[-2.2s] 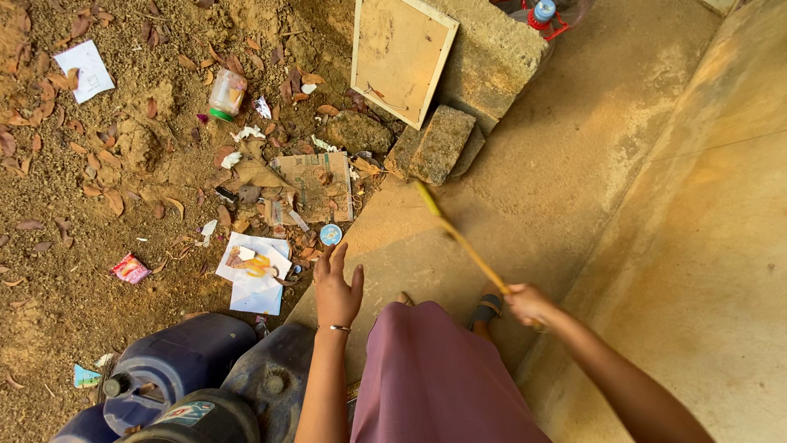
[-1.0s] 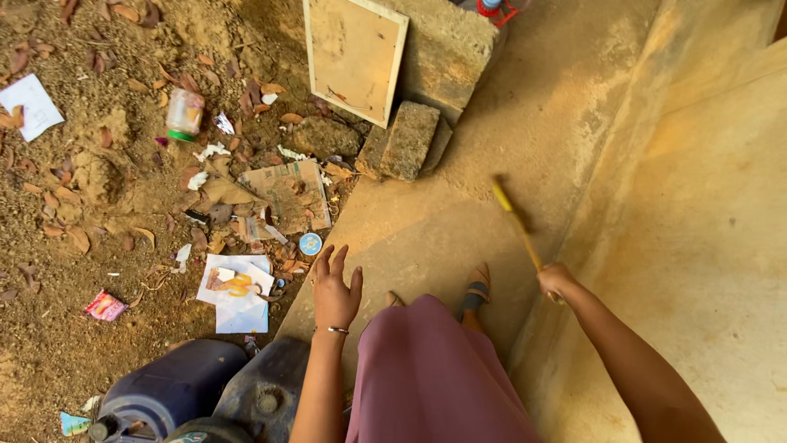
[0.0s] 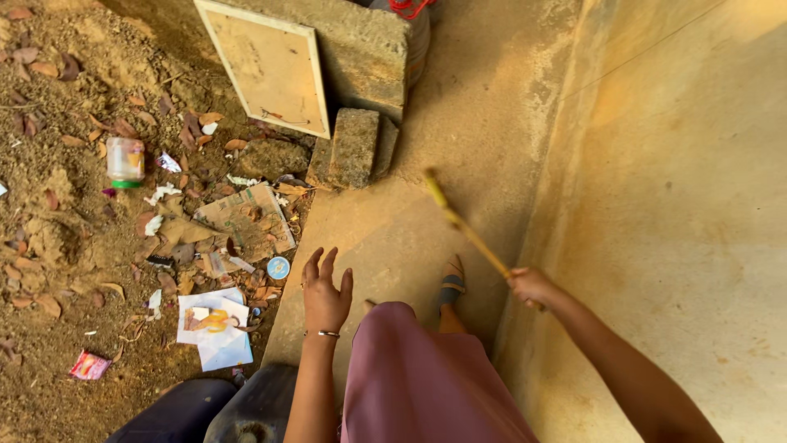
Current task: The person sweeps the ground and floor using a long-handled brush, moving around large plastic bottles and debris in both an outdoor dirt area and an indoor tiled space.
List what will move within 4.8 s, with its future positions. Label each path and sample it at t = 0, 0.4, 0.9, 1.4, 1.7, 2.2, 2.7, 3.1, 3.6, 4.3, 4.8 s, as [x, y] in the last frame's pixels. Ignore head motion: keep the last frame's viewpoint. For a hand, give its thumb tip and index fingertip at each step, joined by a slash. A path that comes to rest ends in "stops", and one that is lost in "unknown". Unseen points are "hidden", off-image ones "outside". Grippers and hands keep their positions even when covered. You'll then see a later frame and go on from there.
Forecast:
yellow long-handled broom: [480, 244] [504, 220] [518, 207] outside outside outside outside outside outside outside outside
left hand: [348, 271]/[334, 248] [413, 254]/[400, 230] [478, 194]/[468, 165] [447, 99]/[435, 69] [452, 31]/[442, 1] outside outside outside outside outside outside
right hand: [503, 279]/[499, 278] [488, 252]/[486, 256] [540, 237]/[538, 236] [635, 75]/[632, 72] [607, 55]/[599, 55] outside outside outside outside outside outside

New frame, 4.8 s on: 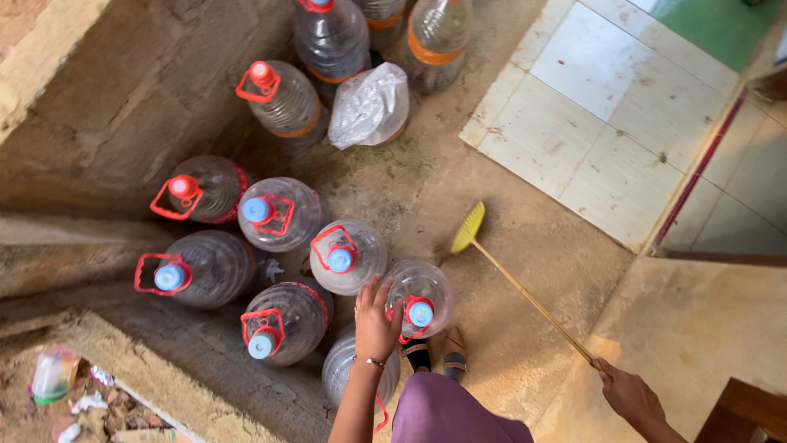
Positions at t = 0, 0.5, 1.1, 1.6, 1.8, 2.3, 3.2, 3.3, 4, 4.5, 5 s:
yellow long-handled broom: [529, 297] [493, 193] [533, 326] [497, 319] [502, 387] [464, 385] [568, 336] [545, 372] [432, 414] outside outside
left hand: [400, 303]/[390, 281] [413, 314]/[403, 290] [437, 368]/[430, 343] [395, 427]/[389, 401] [393, 442]/[388, 417] outside outside/[439, 431] outside/[428, 437] outside outside outside
right hand: [599, 370]/[594, 355] [517, 246]/[520, 238] [551, 414]/[556, 403] [505, 395]/[513, 372] outside outside [550, 396]/[557, 383] outside/[546, 428] outside outside outside

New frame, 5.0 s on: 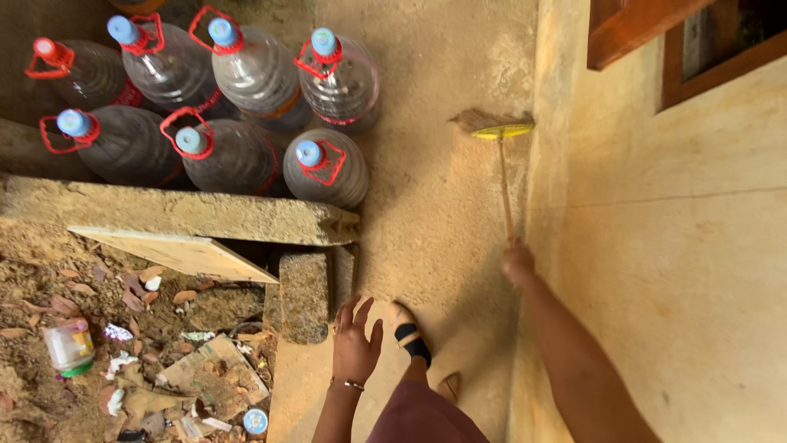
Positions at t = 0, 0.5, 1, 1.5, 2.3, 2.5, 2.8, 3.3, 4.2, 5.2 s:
yellow long-handled broom: [505, 193] [514, 276] [499, 324] [479, 276] [496, 428] outside [527, 360] [512, 382] [476, 388] [437, 353]
left hand: [379, 322]/[370, 300] [422, 337]/[414, 313] outside/[399, 417] outside/[390, 434] outside outside outside outside outside outside
right hand: [507, 249]/[508, 245] [564, 362]/[557, 340] [526, 402]/[526, 367] [504, 331]/[496, 313] outside outside [552, 425]/[541, 395] outside outside [461, 399]/[457, 405]

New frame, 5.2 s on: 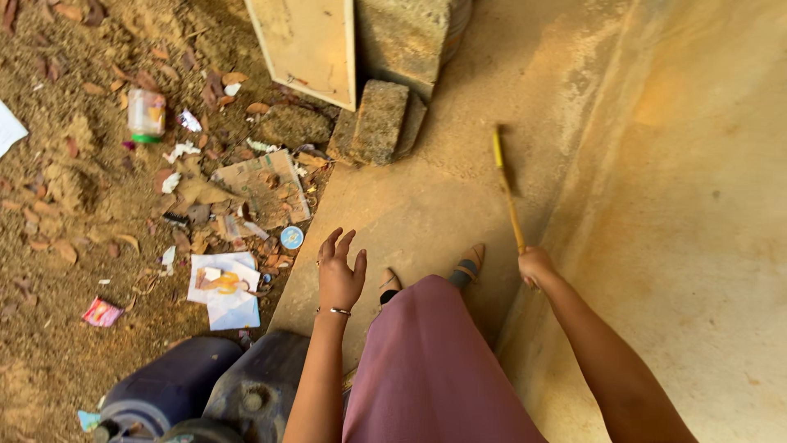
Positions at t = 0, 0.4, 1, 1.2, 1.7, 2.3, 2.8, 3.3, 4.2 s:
yellow long-handled broom: [510, 209] [395, 239] [480, 227] [497, 191] [451, 219] [485, 204] [384, 238] [506, 254] [503, 203]
left hand: [362, 253]/[353, 232] [317, 266]/[304, 249] [331, 259]/[320, 241] [333, 277]/[324, 258] [330, 260]/[320, 241] [335, 242]/[323, 222] [333, 238]/[321, 219] [343, 238]/[336, 218] [371, 281]/[368, 258]
right hand: [521, 254]/[515, 259] [400, 279]/[397, 282] [500, 260]/[502, 267] [505, 223]/[508, 228] [478, 263]/[481, 258] [481, 241]/[478, 247] [431, 286]/[425, 284] [479, 291]/[476, 299] [506, 260]/[509, 257]

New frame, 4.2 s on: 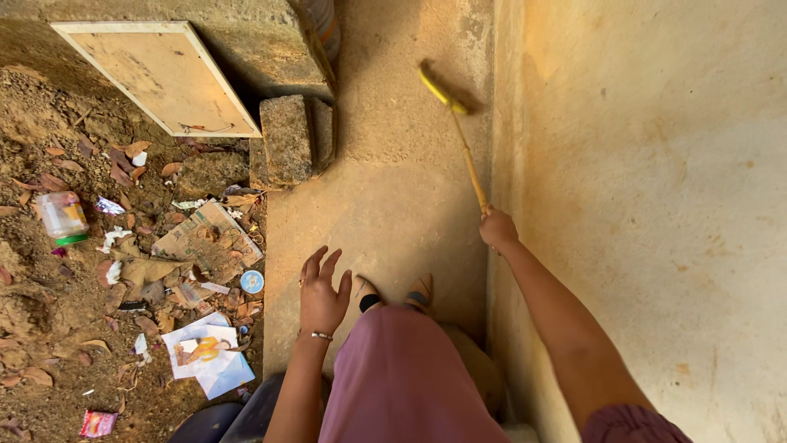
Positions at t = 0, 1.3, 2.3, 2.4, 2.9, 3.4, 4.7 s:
yellow long-handled broom: [470, 162] [470, 264] [380, 199] [404, 192] [307, 247] [315, 266] [514, 83]
left hand: [348, 274]/[338, 251] [333, 287]/[324, 265] [214, 239]/[198, 223] [212, 242]/[198, 227] [193, 286]/[178, 268] [222, 293]/[210, 272] [303, 86]/[287, 55]
right hand: [486, 218]/[489, 214] [501, 333]/[497, 323] [419, 243]/[422, 234] [422, 223]/[423, 223] [324, 273]/[328, 277] [386, 340]/[382, 315] [517, 169]/[521, 165]

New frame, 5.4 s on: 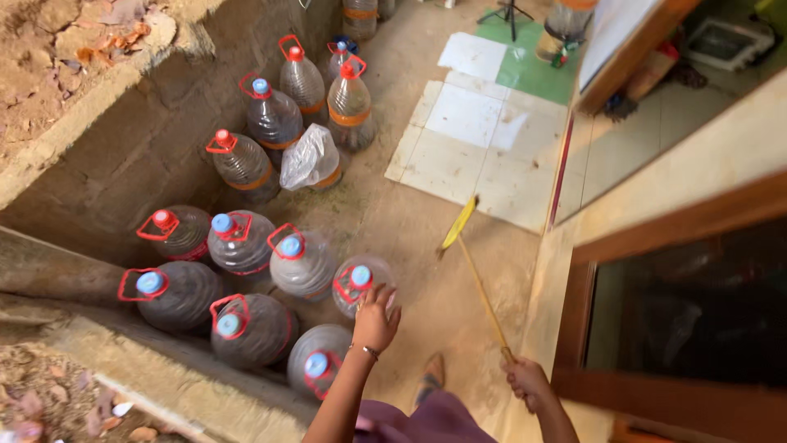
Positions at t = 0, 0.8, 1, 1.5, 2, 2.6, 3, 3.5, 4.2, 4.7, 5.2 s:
yellow long-handled broom: [483, 295] [454, 180] [455, 152] [452, 100] [421, 61] [390, 40] [380, 54] [402, 41] [428, 35] [413, 28] [435, 37]
small blue sandal: hidden [383, 61] [383, 61] [383, 61] [383, 61] [364, 34] [372, 25] stops
left hand: [397, 310]/[392, 288] [403, 185]/[393, 171] [398, 140]/[389, 127] [371, 113]/[362, 102] [381, 82]/[372, 71] [343, 46]/[335, 37] [348, 30]/[340, 23] [350, 22]/[342, 16] [369, 5]/[362, 0] outside outside
right hand: [499, 360]/[498, 360] [489, 217]/[490, 215] [483, 184]/[481, 187] [463, 123]/[465, 125] [431, 82]/[434, 83] [399, 58]/[402, 57] [414, 64]/[413, 71] [434, 43]/[436, 50] [464, 32]/[460, 36] [440, 41]/[440, 47] [468, 43]/[467, 48]

